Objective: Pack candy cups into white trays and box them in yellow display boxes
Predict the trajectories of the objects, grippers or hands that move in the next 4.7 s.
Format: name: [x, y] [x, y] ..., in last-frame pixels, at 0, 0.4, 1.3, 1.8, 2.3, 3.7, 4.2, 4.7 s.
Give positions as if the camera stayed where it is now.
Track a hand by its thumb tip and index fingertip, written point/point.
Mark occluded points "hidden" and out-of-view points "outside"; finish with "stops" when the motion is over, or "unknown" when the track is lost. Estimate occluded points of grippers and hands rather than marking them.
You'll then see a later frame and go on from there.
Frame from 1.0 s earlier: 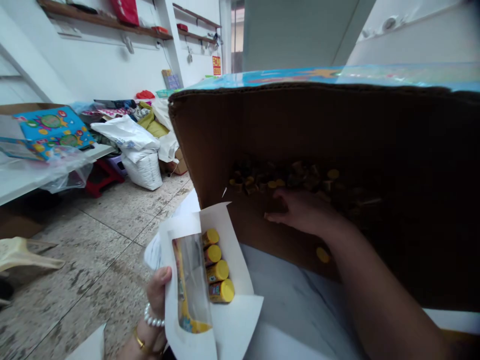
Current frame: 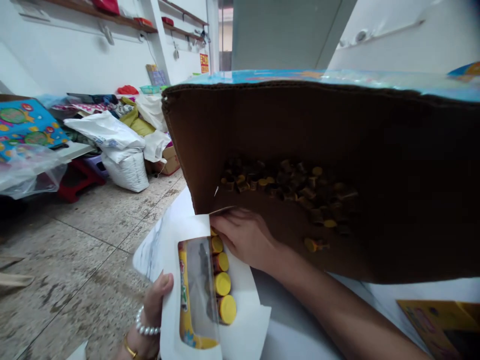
yellow display box with window: [210, 290] [196, 288] [193, 284] [203, 293] [206, 297] [201, 306] hidden hidden
yellow-lidded candy cup: [209, 223] [198, 225] [200, 226] [201, 227] [203, 226] [200, 229] hidden hidden
yellow-lidded candy cup: [313, 245] [309, 243] [219, 315] [219, 318] [219, 325] [211, 331] hidden hidden
yellow-lidded candy cup: hidden hidden hidden hidden [296, 222] [204, 299] hidden hidden
yellow-lidded candy cup: hidden hidden hidden hidden [267, 224] [257, 227] [224, 265] hidden
left hand: [175, 269]/[168, 284] [162, 273]/[158, 277] [168, 295]/[174, 259] [166, 292]/[168, 270] [164, 290]/[175, 256] [158, 291]/[174, 277] unknown
right hand: [221, 229]/[210, 227] [318, 244]/[301, 237] [232, 322]/[218, 314] [303, 211]/[309, 202] [292, 223]/[285, 211] [258, 235]/[249, 216] [223, 280]/[222, 270] [297, 211]/[311, 216]

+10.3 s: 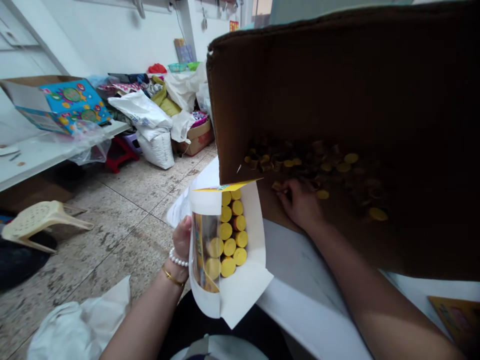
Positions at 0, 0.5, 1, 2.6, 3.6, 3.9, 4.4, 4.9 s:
yellow display box with window: [227, 248] [225, 252] [220, 242] [227, 239] [229, 234] [227, 236] [231, 240] [214, 227]
yellow-lidded candy cup: [212, 268] [217, 271] [207, 270] [214, 264] [222, 267] [214, 271] [222, 274] [213, 264]
yellow-lidded candy cup: [279, 187] [232, 233] [220, 227] [227, 224] [230, 225] [231, 228] [223, 226] [215, 224]
yellow-lidded candy cup: hidden hidden hidden [331, 171] [265, 187] [234, 195] [222, 203] [191, 201]
left hand: [195, 213]/[207, 212] [197, 217]/[214, 214] [190, 210]/[205, 206] [200, 206]/[223, 206] [202, 209]/[227, 203] [204, 208]/[229, 203] [198, 210]/[223, 200] [172, 219]/[207, 202]
right hand: [282, 192]/[281, 189] [225, 240]/[215, 229] [301, 199]/[296, 189] [325, 173]/[327, 165] [240, 202]/[235, 204] [245, 199]/[245, 196] [229, 211]/[227, 212] [298, 186]/[296, 185]

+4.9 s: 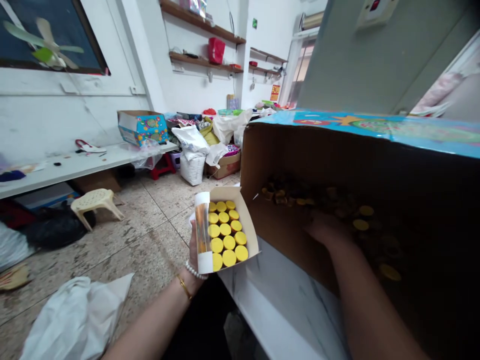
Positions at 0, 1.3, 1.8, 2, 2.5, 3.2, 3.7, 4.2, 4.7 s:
yellow display box with window: [223, 232] [226, 239] [229, 240] [224, 239] [230, 238] stops
yellow-lidded candy cup: hidden [318, 214] [273, 213] [245, 235] [249, 234] stops
yellow-lidded candy cup: hidden hidden hidden hidden hidden hidden hidden [260, 206] [245, 213]
left hand: [196, 216]/[223, 211] [202, 229]/[210, 222] [203, 228]/[219, 218] [201, 228]/[217, 216] [204, 225]/[220, 215] [205, 223]/[222, 218] [203, 222]/[222, 216] stops
right hand: [305, 222]/[304, 222] [311, 214]/[316, 212] [276, 218]/[269, 203] [245, 234]/[242, 227] [319, 212]/[320, 214] [305, 208]/[307, 201] [292, 216]/[289, 206] [259, 205]/[257, 198] [298, 209]/[299, 207]

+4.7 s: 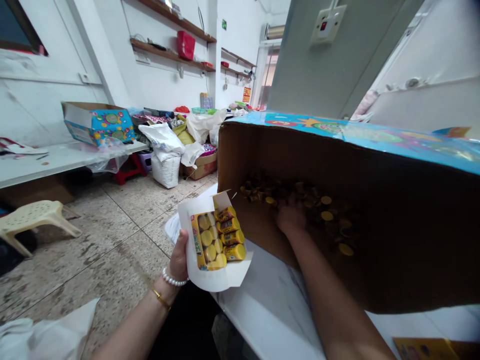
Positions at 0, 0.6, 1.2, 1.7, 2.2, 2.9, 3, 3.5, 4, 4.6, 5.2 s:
yellow-lidded candy cup: [235, 253] [238, 262] [238, 256] [236, 261] [236, 256] hidden hidden hidden hidden hidden hidden
yellow-lidded candy cup: hidden [237, 201] [227, 205] stops
yellow-lidded candy cup: hidden hidden hidden hidden [242, 238] [233, 266] stops
yellow-lidded candy cup: hidden hidden hidden hidden hidden hidden hidden [297, 224] [230, 243] [229, 247] [229, 248]
yellow-lidded candy cup: hidden hidden hidden hidden hidden hidden hidden [281, 228] [281, 228] [260, 222] [227, 233]
right hand: [274, 205]/[274, 202] [242, 196]/[250, 201] [286, 201]/[292, 202] [316, 234]/[312, 232] [250, 238]/[237, 230] unknown

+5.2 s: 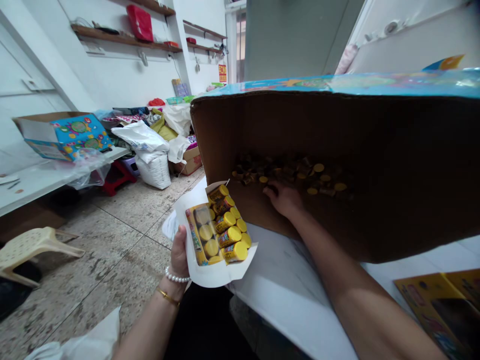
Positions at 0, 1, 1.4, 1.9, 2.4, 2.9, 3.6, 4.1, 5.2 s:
yellow display box with window: [215, 235] [215, 232] [216, 233] [220, 239] [220, 237] [212, 231] [210, 238] [212, 237] [203, 240]
yellow-lidded candy cup: hidden hidden [287, 174] [223, 197] [224, 198] [212, 195] hidden hidden hidden
yellow-lidded candy cup: hidden hidden hidden hidden hidden [230, 226] [218, 224] [219, 224] [213, 227]
left hand: [184, 223]/[200, 210] [184, 222]/[204, 211] [186, 225]/[203, 212] [185, 225]/[209, 214] [189, 223]/[208, 217] [183, 221]/[201, 209] [181, 229]/[188, 220] [181, 230]/[196, 218] [179, 233]/[187, 230]
right hand: [266, 189]/[267, 185] [282, 188]/[281, 183] [288, 173]/[291, 172] [228, 202]/[231, 199] [279, 193]/[281, 187] [237, 230]/[230, 217] [304, 169]/[303, 177] unknown

